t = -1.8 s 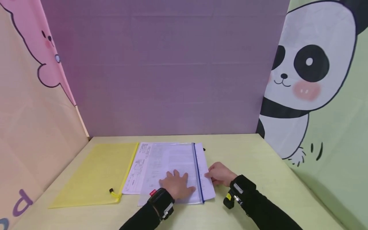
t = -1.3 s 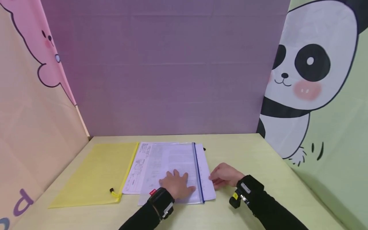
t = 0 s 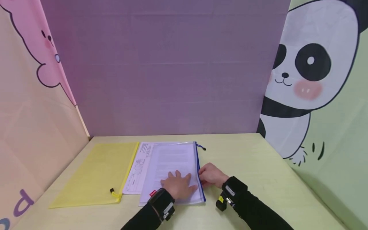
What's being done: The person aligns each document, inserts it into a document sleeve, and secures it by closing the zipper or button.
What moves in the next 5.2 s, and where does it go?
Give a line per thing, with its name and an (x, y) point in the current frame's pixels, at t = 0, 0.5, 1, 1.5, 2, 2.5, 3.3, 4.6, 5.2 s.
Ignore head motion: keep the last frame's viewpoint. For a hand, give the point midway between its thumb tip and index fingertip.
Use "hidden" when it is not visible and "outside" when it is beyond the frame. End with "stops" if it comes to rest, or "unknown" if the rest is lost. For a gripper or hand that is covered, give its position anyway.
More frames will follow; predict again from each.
clear document sleeve with blue zipper: (173, 172) (174, 174) (175, 175) (178, 176) (183, 178) (184, 178) (184, 178) (187, 174) (188, 175)
printed text document: (174, 172) (174, 173) (175, 174) (178, 175) (183, 177) (184, 177) (185, 177) (188, 174) (188, 175)
left hand: (194, 180) (195, 181) (194, 187) (191, 192) (192, 195) (192, 195) (193, 191) (185, 186) (185, 186)
right hand: (199, 179) (201, 180) (212, 173) (222, 166) (227, 164) (234, 165) (233, 165) (233, 169) (232, 171)

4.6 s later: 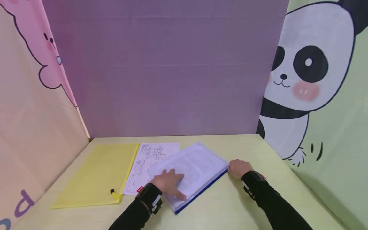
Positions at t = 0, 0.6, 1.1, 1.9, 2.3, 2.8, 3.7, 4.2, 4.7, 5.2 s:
right hand: (233, 170) (231, 171) (230, 173) (229, 174) (228, 175) (226, 176) (224, 178) (224, 178) (221, 181) (220, 182)

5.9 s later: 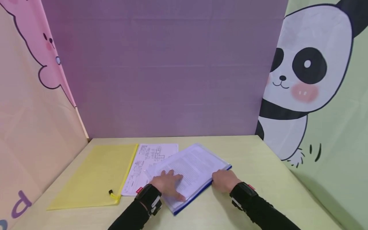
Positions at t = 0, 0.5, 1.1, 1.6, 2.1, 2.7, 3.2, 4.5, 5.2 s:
right hand: (217, 183) (215, 185) (215, 185) (212, 189) (212, 186) (215, 177) (215, 172) (213, 173) (213, 176)

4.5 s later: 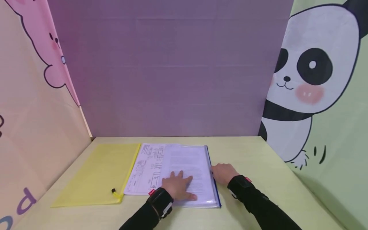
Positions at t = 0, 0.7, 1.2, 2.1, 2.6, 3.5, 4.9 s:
right hand: (216, 174) (215, 177) (216, 179) (216, 182) (217, 183) (218, 186) (218, 191)

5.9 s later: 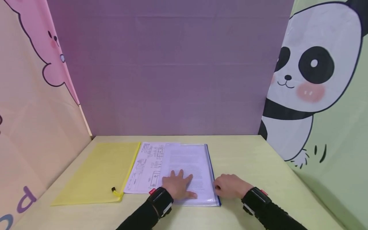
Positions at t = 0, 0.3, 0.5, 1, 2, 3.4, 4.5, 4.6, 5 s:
right hand: (218, 192) (218, 193) (218, 193) (219, 194) (219, 200) (225, 206) (226, 199) (224, 195) (217, 188)

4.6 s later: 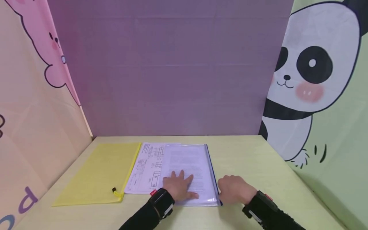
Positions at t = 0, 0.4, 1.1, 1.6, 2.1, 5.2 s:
clear document sleeve with blue zipper: (189, 174) (189, 174) (188, 174) (190, 175) (207, 171) (239, 165)
printed text document: (189, 174) (189, 174) (189, 174) (191, 175) (208, 171) (240, 165)
left hand: (196, 186) (196, 185) (185, 180) (163, 173) (164, 174) unknown
right hand: (224, 195) (217, 188) (191, 187) (194, 187) (213, 184) (248, 177)

